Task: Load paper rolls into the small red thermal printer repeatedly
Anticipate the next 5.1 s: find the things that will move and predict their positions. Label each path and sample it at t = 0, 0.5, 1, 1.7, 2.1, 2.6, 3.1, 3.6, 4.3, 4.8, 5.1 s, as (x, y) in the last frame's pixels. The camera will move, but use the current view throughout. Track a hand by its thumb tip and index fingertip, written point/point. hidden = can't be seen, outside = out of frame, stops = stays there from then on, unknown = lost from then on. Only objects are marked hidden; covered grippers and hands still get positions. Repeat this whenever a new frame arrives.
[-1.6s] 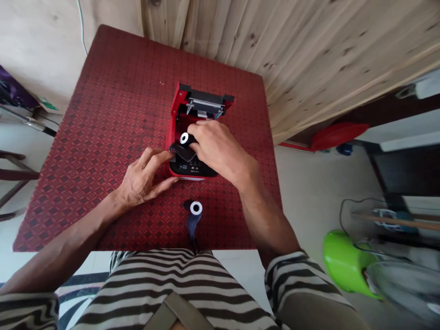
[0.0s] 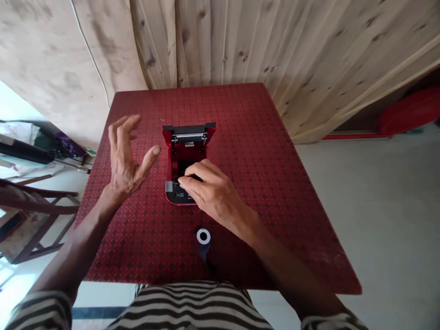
black paper roll with white end: (186, 168) hidden hidden hidden hidden hidden (188, 171) (186, 167) (250, 168) (250, 172) (250, 172)
left hand: (161, 151)/(144, 119) (183, 174)/(185, 149) (189, 212)/(188, 175) (183, 211)/(172, 182) (180, 205)/(172, 184) (181, 204)/(171, 185) (180, 204)/(171, 183) (179, 203)/(172, 183) (180, 203)/(171, 182) (183, 210)/(173, 181) (181, 207)/(171, 181)
right hand: (184, 180)/(181, 187) (197, 191)/(184, 193) (199, 192)/(188, 192) (219, 173)/(208, 175) (217, 172)/(208, 178) (217, 172)/(208, 178) (192, 164)/(188, 167) (186, 163)/(182, 166) (243, 170)/(251, 163) (255, 195)/(258, 193) (207, 239)/(194, 219)

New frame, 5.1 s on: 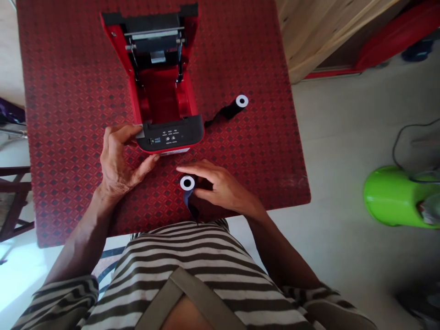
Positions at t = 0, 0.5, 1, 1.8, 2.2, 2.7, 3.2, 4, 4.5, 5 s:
small red and black thermal printer with hinged lid: (162, 94) (162, 97) (168, 96) (167, 95) (160, 94) (165, 104) (163, 108) (162, 112) stops
black paper roll with white end: (188, 184) (187, 113) (162, 110) (158, 117) (158, 113) hidden hidden hidden hidden hidden
left hand: (159, 160)/(140, 128) (158, 159)/(141, 129) (159, 159)/(142, 129) (158, 160)/(142, 130) (135, 95)/outside (156, 121)/(151, 89) (164, 156)/(157, 115) (166, 159)/(150, 116) (159, 156)/(141, 126) (158, 158)/(139, 126)
right hand: (192, 186)/(176, 170) (180, 138)/(173, 102) (158, 109)/(161, 115) (159, 112)/(141, 114) (160, 127)/(155, 133) (160, 126)/(157, 136) (162, 131)/(156, 136) (191, 126)/(203, 78) (184, 149)/(192, 110) (187, 153)/(194, 116)

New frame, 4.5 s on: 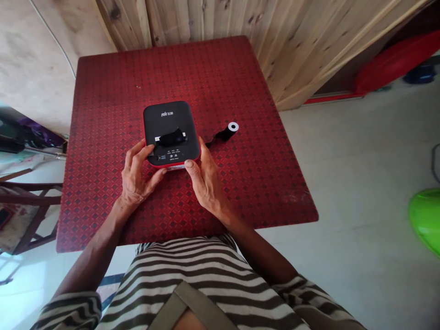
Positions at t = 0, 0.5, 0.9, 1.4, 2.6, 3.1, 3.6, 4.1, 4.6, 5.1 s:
small red and black thermal printer with hinged lid: (170, 136) (171, 136) (172, 136) (171, 136) (170, 125) (172, 125) (171, 124) stops
black paper roll with white end: hidden hidden hidden hidden (165, 136) (170, 140) (169, 136) (187, 141) (187, 189) (188, 191)
right hand: (186, 163)/(193, 135) (188, 167)/(194, 139) (192, 166)/(191, 143) (192, 166)/(192, 141) (158, 139)/(161, 140) (165, 116)/(165, 127) (153, 124)/(162, 129) (180, 155)/(177, 139) (187, 194)/(185, 186) (231, 161)/(232, 153)

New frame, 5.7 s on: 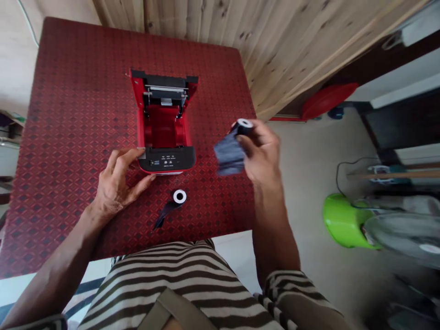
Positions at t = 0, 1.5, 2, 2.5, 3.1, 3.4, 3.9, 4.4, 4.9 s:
small red and black thermal printer with hinged lid: (164, 126) (165, 126) (162, 125) (166, 137) stops
black paper roll with white end: (241, 129) (163, 139) (162, 139) (164, 140) hidden hidden hidden hidden hidden
left hand: (153, 176)/(143, 148) (154, 177)/(145, 151) (149, 161)/(119, 108) (154, 132)/(149, 90) (157, 175)/(157, 136) (158, 187)/(158, 138) (155, 178)/(145, 147) (154, 174)/(143, 150) (156, 177)/(147, 153)
right hand: (229, 134)/(230, 126) (161, 135)/(152, 138) (170, 148)/(163, 157) (171, 152)/(161, 156) (170, 156)/(161, 157) (170, 154)/(161, 156) (199, 148)/(193, 136) (195, 146)/(185, 153) (195, 146)/(185, 154)

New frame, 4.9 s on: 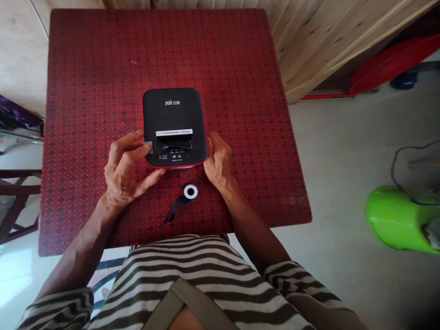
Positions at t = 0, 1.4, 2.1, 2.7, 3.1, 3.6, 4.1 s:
small red and black thermal printer with hinged lid: (175, 128) (173, 115) stops
black paper roll with white end: hidden (170, 128) (166, 123) (237, 136) stops
black paper roll with white end: (190, 192) (190, 192) (190, 192) (190, 192) (190, 192) (189, 193) (173, 123)
right hand: (207, 138)/(197, 147) (169, 128)/(165, 128) (176, 123)/(166, 118) (230, 139)/(235, 130) (236, 153)/(242, 146) (186, 199)/(182, 187) (179, 132)/(167, 121)

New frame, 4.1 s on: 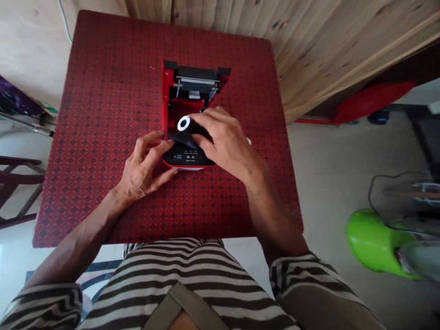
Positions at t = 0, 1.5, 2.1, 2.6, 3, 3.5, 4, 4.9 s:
black paper roll with white end: (190, 125) (185, 131) stops
right hand: (193, 134)/(183, 123) (184, 132)/(187, 135) (180, 131)/(180, 132) (192, 126)/(175, 125) (174, 147)/(166, 140) (188, 140)/(186, 145) (187, 146)/(184, 150) (185, 145)/(181, 151)

